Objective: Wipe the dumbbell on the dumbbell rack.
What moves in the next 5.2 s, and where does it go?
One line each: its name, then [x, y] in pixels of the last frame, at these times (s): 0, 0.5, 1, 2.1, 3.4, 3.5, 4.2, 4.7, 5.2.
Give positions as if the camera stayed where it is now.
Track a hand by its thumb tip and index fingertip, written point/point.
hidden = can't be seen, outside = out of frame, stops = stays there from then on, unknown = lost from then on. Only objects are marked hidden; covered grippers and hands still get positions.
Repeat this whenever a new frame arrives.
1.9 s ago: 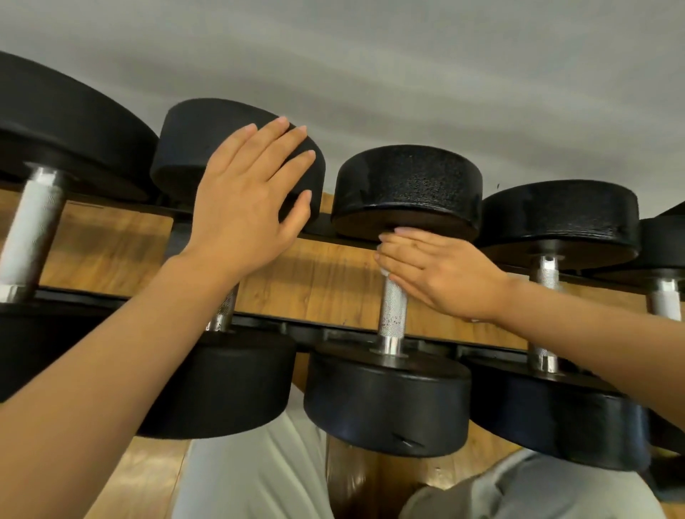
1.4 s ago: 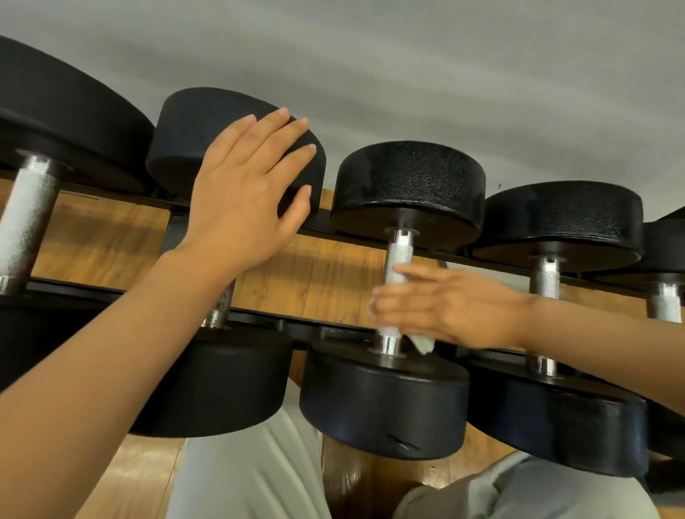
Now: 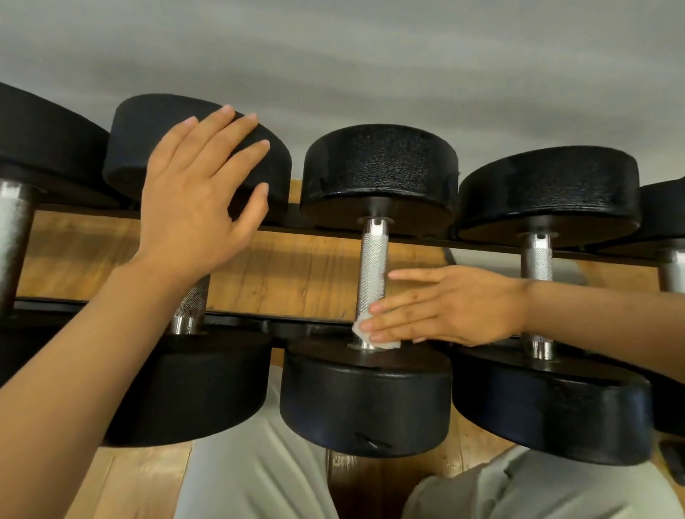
small white wet wipe: [374, 335] [363, 254] [385, 306] [379, 302] hidden hidden [395, 247] [358, 295] [407, 402]
left hand: [259, 175]/[256, 134] [261, 176]/[257, 129] [257, 186]/[260, 138] [255, 214]/[257, 151] [233, 202]/[260, 162] [234, 203]/[260, 163] [230, 204]/[261, 163] [233, 203]/[264, 160] [236, 200]/[263, 155]
right hand: [405, 324]/[365, 314] [339, 299]/[377, 230] [317, 262]/[399, 238] [359, 284]/[395, 316] [378, 275]/[388, 319] [368, 283]/[392, 321] [358, 232]/[390, 229] [379, 305]/[399, 285] [395, 437]/[416, 422]

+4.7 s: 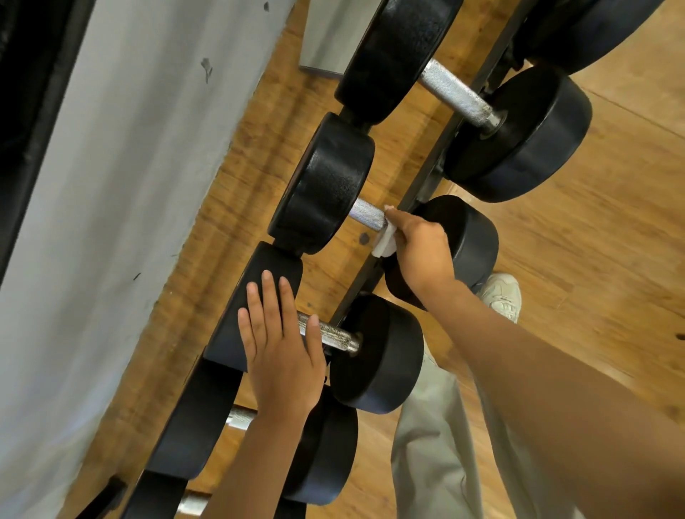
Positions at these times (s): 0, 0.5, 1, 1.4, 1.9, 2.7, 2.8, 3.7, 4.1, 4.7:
small white wet wipe: [385, 238] [470, 253] [458, 277] [462, 256] [476, 238] [443, 283] [442, 258] [438, 297] [445, 296] [450, 294]
left hand: [309, 311]/[274, 276] [310, 310]/[272, 276] [312, 305]/[271, 275] [320, 307]/[272, 276] [315, 308]/[270, 277] [311, 299]/[265, 276] stops
right hand: [401, 229]/[391, 203] [483, 272]/[483, 255] [428, 319]/[454, 279] [437, 290]/[471, 244] [456, 271]/[486, 218] [449, 306]/[440, 274] [457, 280]/[449, 241] [446, 318]/[435, 293] [449, 319]/[441, 292] [456, 309]/[452, 289]

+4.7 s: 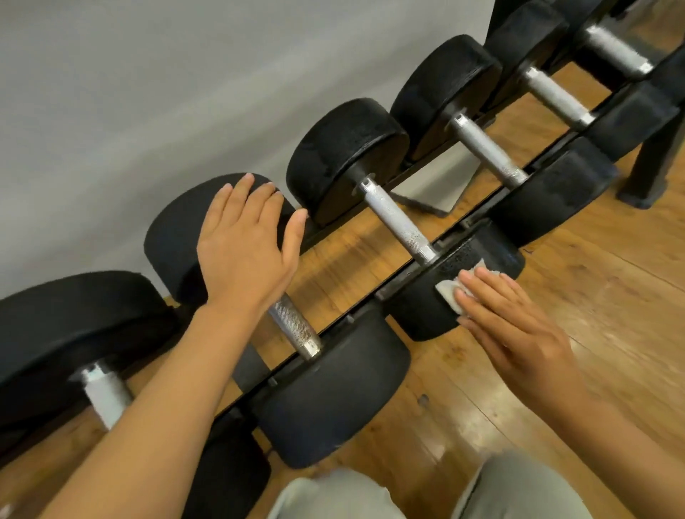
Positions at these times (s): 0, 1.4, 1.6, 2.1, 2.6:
small white wet wipe: [457, 289] [356, 397] [304, 360] [299, 375] [293, 399]
left hand: [295, 205]/[268, 190] [153, 505]/[164, 440] [158, 506]/[173, 447] [160, 512]/[175, 455] outside/[177, 456]
right hand: [464, 316]/[461, 282] [362, 451]/[359, 386] [301, 387]/[312, 325] [290, 413]/[293, 351] [296, 462]/[282, 402]

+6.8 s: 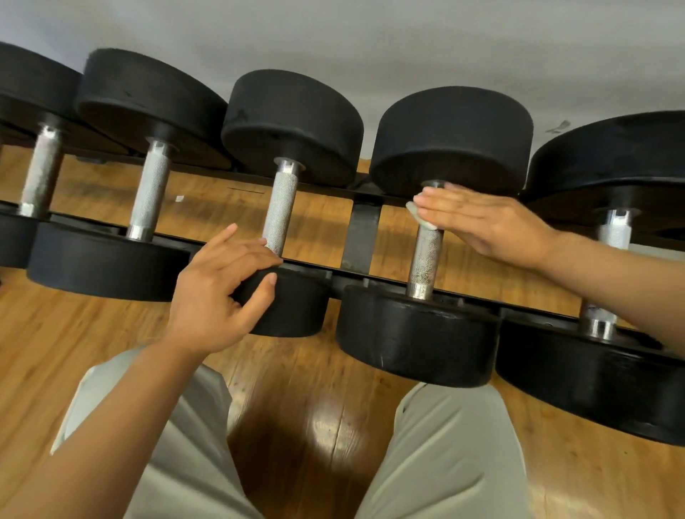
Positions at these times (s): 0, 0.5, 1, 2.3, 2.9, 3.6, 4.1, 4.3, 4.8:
left hand: [270, 270]/[278, 259] [271, 270]/[278, 260] [272, 270]/[277, 255] [451, 157]/[501, 142] [463, 143]/[509, 145] [453, 156]/[505, 150] [467, 149]/[507, 155] stops
right hand: [444, 223]/[419, 203] [458, 223]/[421, 205] [446, 228]/[422, 206] [401, 219]/[462, 215] [418, 213]/[450, 199] [407, 262]/[460, 293] [405, 239]/[460, 227] [402, 263]/[462, 271] [417, 254]/[462, 274]

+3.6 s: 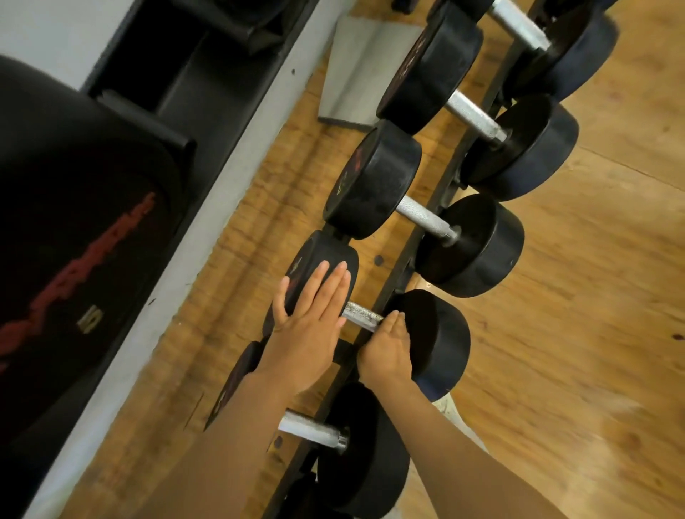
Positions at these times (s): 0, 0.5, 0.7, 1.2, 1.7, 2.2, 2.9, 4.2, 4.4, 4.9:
small white wet wipe: hidden hidden hidden hidden hidden [364, 296] [304, 278] [318, 288] [325, 283] [304, 303]
left hand: [337, 312]/[340, 271] [341, 308]/[343, 271] [340, 309]/[343, 270] [342, 309]/[341, 269] [340, 310]/[343, 268] [321, 353]/[313, 309] [276, 407]/[249, 375] [271, 402]/[251, 376] stops
right hand: [375, 340]/[404, 308] [360, 338]/[359, 291] [376, 344]/[389, 301] [374, 334]/[393, 303] [377, 341]/[393, 303] [365, 307]/[368, 278] [293, 327]/[313, 270] [310, 324]/[314, 262] [319, 319]/[318, 261] [284, 354]/[275, 296]

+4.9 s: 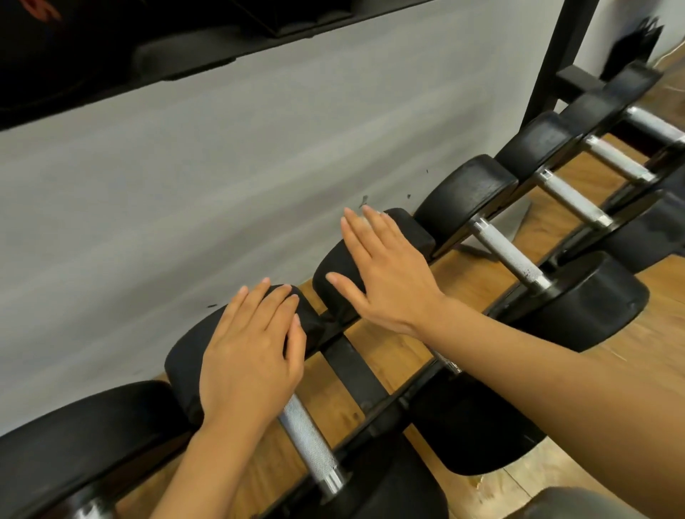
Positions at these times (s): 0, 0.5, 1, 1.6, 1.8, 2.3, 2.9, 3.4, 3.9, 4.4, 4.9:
small white wet wipe: [373, 233] [346, 249] [273, 351] [258, 323] [253, 314] [231, 295] [222, 298] [219, 346] [205, 338] [184, 398] [191, 370]
left hand: [291, 314]/[285, 296] [289, 318]/[286, 298] [233, 396]/[208, 336] [227, 406]/[194, 352] [228, 406]/[191, 353] [236, 403]/[187, 354] [224, 406]/[184, 351] [124, 467]/[87, 420] [116, 466]/[81, 421] [109, 465]/[80, 420] [115, 463]/[83, 417]
right hand: [332, 270]/[348, 221] [368, 294]/[337, 268] [296, 371]/[267, 329] [227, 314]/[218, 264] [233, 319]/[236, 279] [229, 302]/[231, 264] [219, 308]/[216, 263] [234, 384]/[216, 342] [225, 350]/[195, 317] [229, 408]/[175, 392] [229, 378]/[182, 359]

